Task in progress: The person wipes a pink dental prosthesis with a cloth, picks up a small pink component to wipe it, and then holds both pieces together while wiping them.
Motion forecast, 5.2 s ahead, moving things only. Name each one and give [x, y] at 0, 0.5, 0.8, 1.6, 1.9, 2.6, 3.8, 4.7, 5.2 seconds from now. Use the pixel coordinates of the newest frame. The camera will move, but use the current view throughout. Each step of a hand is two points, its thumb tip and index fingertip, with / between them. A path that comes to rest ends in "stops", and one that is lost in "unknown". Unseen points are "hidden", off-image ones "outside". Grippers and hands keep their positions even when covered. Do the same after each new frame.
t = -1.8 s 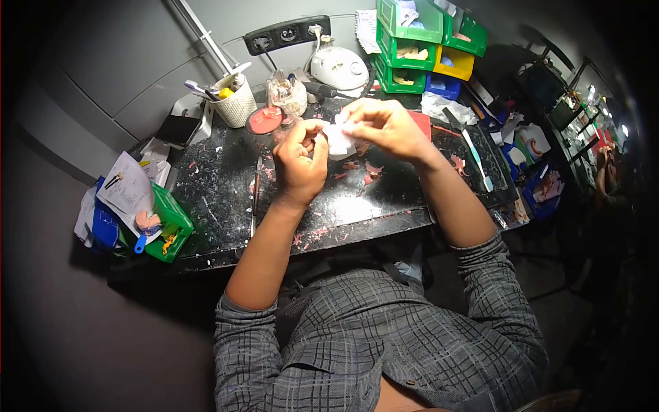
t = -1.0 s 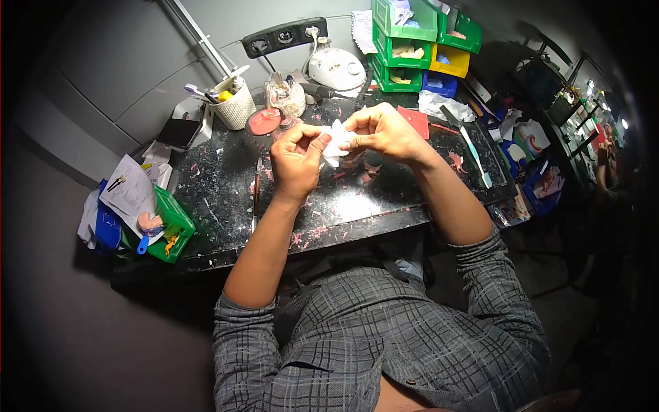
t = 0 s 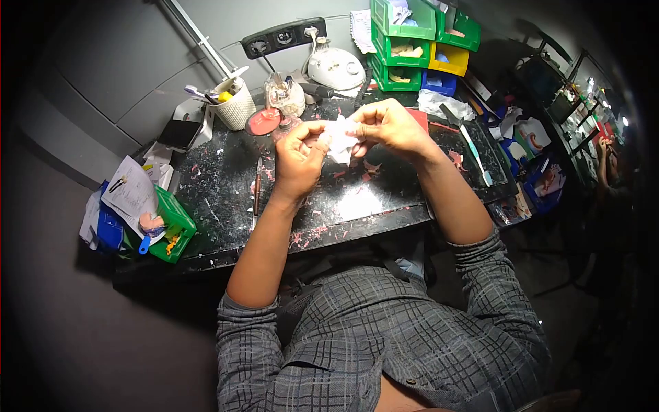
white cloth: [339, 140] [342, 142] [339, 141] [337, 138] [351, 141] [346, 141] [335, 126] [356, 137] [359, 147]
left hand: [331, 133]/[332, 126] [332, 139]/[334, 128] [329, 138]/[331, 127] [332, 135]/[333, 122] [340, 144]/[338, 128] [331, 139]/[330, 131] stops
right hand: [350, 130]/[346, 131] [348, 135]/[344, 129] [346, 130]/[344, 124] [352, 129]/[350, 126] [357, 112]/[358, 112] [354, 130]/[354, 121] [356, 111]/[352, 101] [349, 125]/[343, 115] [343, 133]/[345, 126]

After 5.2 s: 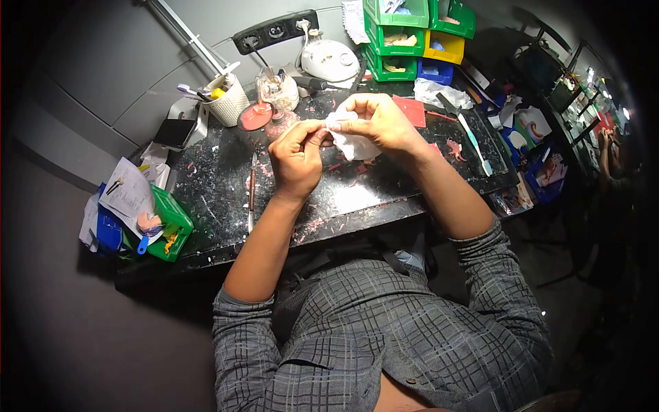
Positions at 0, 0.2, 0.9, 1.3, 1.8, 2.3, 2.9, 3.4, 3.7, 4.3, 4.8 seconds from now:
white cloth: [352, 138] [360, 141] [359, 133] [356, 143] [355, 146] [357, 148] [358, 150] [361, 155] [362, 155] [367, 161] [346, 145]
pink dental prosthesis: [328, 125] [324, 124] [326, 127] [326, 132] [325, 135] [324, 137] [326, 137] [327, 141] [328, 139] [316, 129] [320, 115]
left hand: [322, 127]/[326, 124] [314, 121]/[320, 118] [315, 121]/[322, 121] [329, 130]/[335, 129] [330, 131]/[337, 133] [328, 130]/[334, 131] [332, 133]/[339, 134] [332, 132]/[338, 133] [331, 131]/[338, 132] [308, 119]/[314, 117] [310, 116]/[312, 110]
right hand: [336, 124]/[338, 118] [343, 126]/[345, 120] [345, 115]/[344, 110] [335, 130]/[342, 124] [334, 133]/[340, 128] [334, 135]/[341, 131] [336, 137]/[346, 131] [336, 146]/[348, 137] [338, 143]/[348, 135] [344, 155]/[350, 146] [331, 121]/[330, 114]

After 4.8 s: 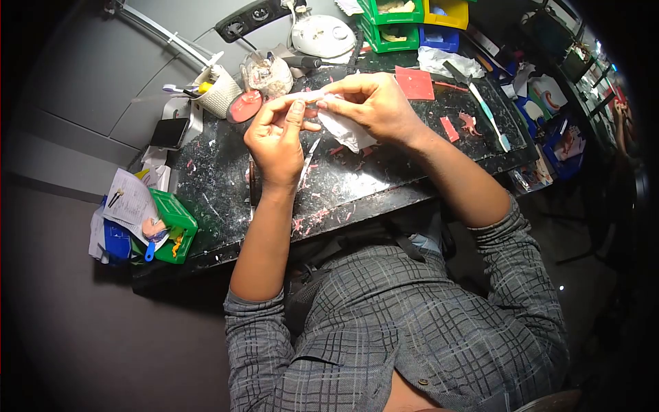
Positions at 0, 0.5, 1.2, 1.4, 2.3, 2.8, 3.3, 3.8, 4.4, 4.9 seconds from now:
white cloth: [345, 127] [348, 124] [349, 123] [349, 121] [350, 122] [351, 124] [351, 127] [352, 124] [494, 116] [497, 145]
right hand: [324, 102]/[323, 94] [328, 96]/[325, 90] [328, 95]/[324, 87] [329, 93]/[325, 85] [330, 95]/[326, 87] [328, 96]/[325, 90] [326, 102]/[320, 99] [329, 95]/[324, 94] [485, 83]/[485, 81] [491, 119]/[494, 118]

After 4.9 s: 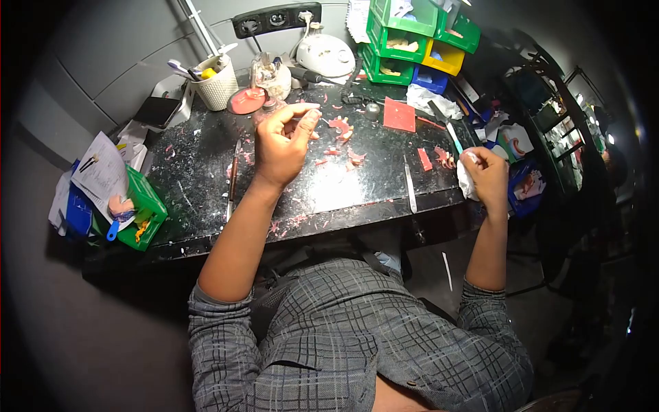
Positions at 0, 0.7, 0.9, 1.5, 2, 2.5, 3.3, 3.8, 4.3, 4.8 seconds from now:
white cloth: [466, 177] [374, 137] [377, 136] [324, 136] [336, 141] [342, 142] [330, 125] [327, 130] stops
pink dental prosthesis: [316, 113] [324, 129] [325, 125] [310, 118] [320, 118] [318, 119] [316, 120] [314, 121] stops
left hand: [315, 112]/[318, 105] [327, 144]/[326, 136] [332, 151]/[326, 144] [312, 119]/[316, 115] [318, 124]/[321, 113] [312, 118]/[320, 113] [317, 121]/[320, 118] stops
right hand: [464, 154]/[466, 154] [375, 122]/[371, 103] [377, 121]/[374, 104] [325, 120]/[324, 107] [334, 119]/[327, 108] [337, 120]/[327, 111] [328, 112]/[334, 107] [327, 125]/[329, 120] [322, 121]/[322, 115] [321, 124]/[324, 121]

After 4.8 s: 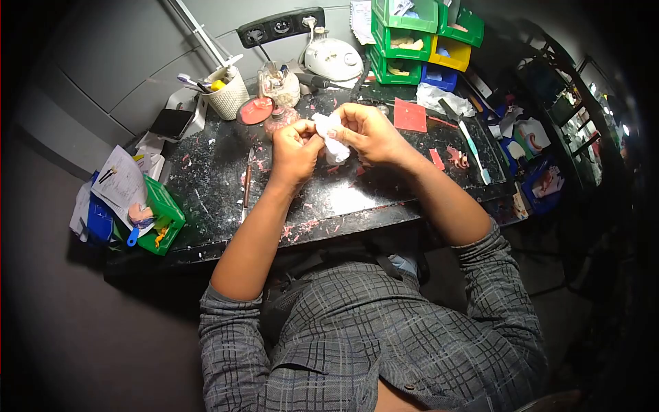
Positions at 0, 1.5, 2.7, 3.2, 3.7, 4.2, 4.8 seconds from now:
white cloth: [332, 138] [367, 101] [343, 136] [341, 135] [343, 136] [345, 120] [338, 137]
pink dental prosthesis: [317, 131] [305, 115] [333, 124] [329, 125] [329, 129] [317, 118] [324, 132]
left hand: [325, 129]/[326, 128] [295, 115]/[302, 113] [329, 126]/[329, 111] [326, 126]/[324, 120] [327, 125]/[326, 119] [313, 115]/[312, 115] [325, 129]/[328, 124]
right hand: [328, 130]/[331, 127] [379, 90]/[369, 84] [343, 119]/[336, 120] [343, 122]/[337, 113] [344, 123]/[338, 116] [352, 104]/[351, 101] [335, 124]/[335, 122]

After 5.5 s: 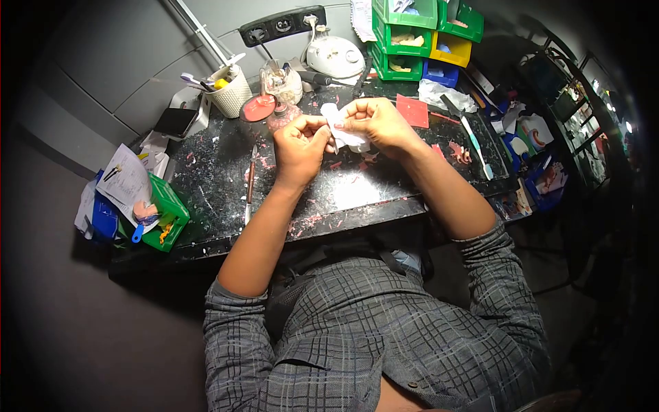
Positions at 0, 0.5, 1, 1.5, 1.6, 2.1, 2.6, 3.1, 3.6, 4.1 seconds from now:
white cloth: [344, 131] [344, 132] [347, 132] [343, 132] [345, 132] [352, 120] [352, 137] [350, 141] stops
pink dental prosthesis: [332, 135] [333, 137] [334, 137] [333, 136] [334, 134] [324, 117] [326, 118] stops
left hand: [328, 124]/[329, 122] [330, 125]/[331, 126] [333, 126]/[332, 123] [328, 125]/[329, 124] [329, 124]/[329, 122] [315, 114]/[316, 112] [316, 115]/[316, 111] [318, 117]/[318, 113] stops
right hand: [339, 122]/[339, 120] [340, 122]/[340, 121] [342, 122]/[343, 123] [340, 123]/[340, 124] [342, 124]/[341, 124] [360, 105]/[348, 104] [337, 122]/[334, 115] [338, 118]/[335, 116] stops

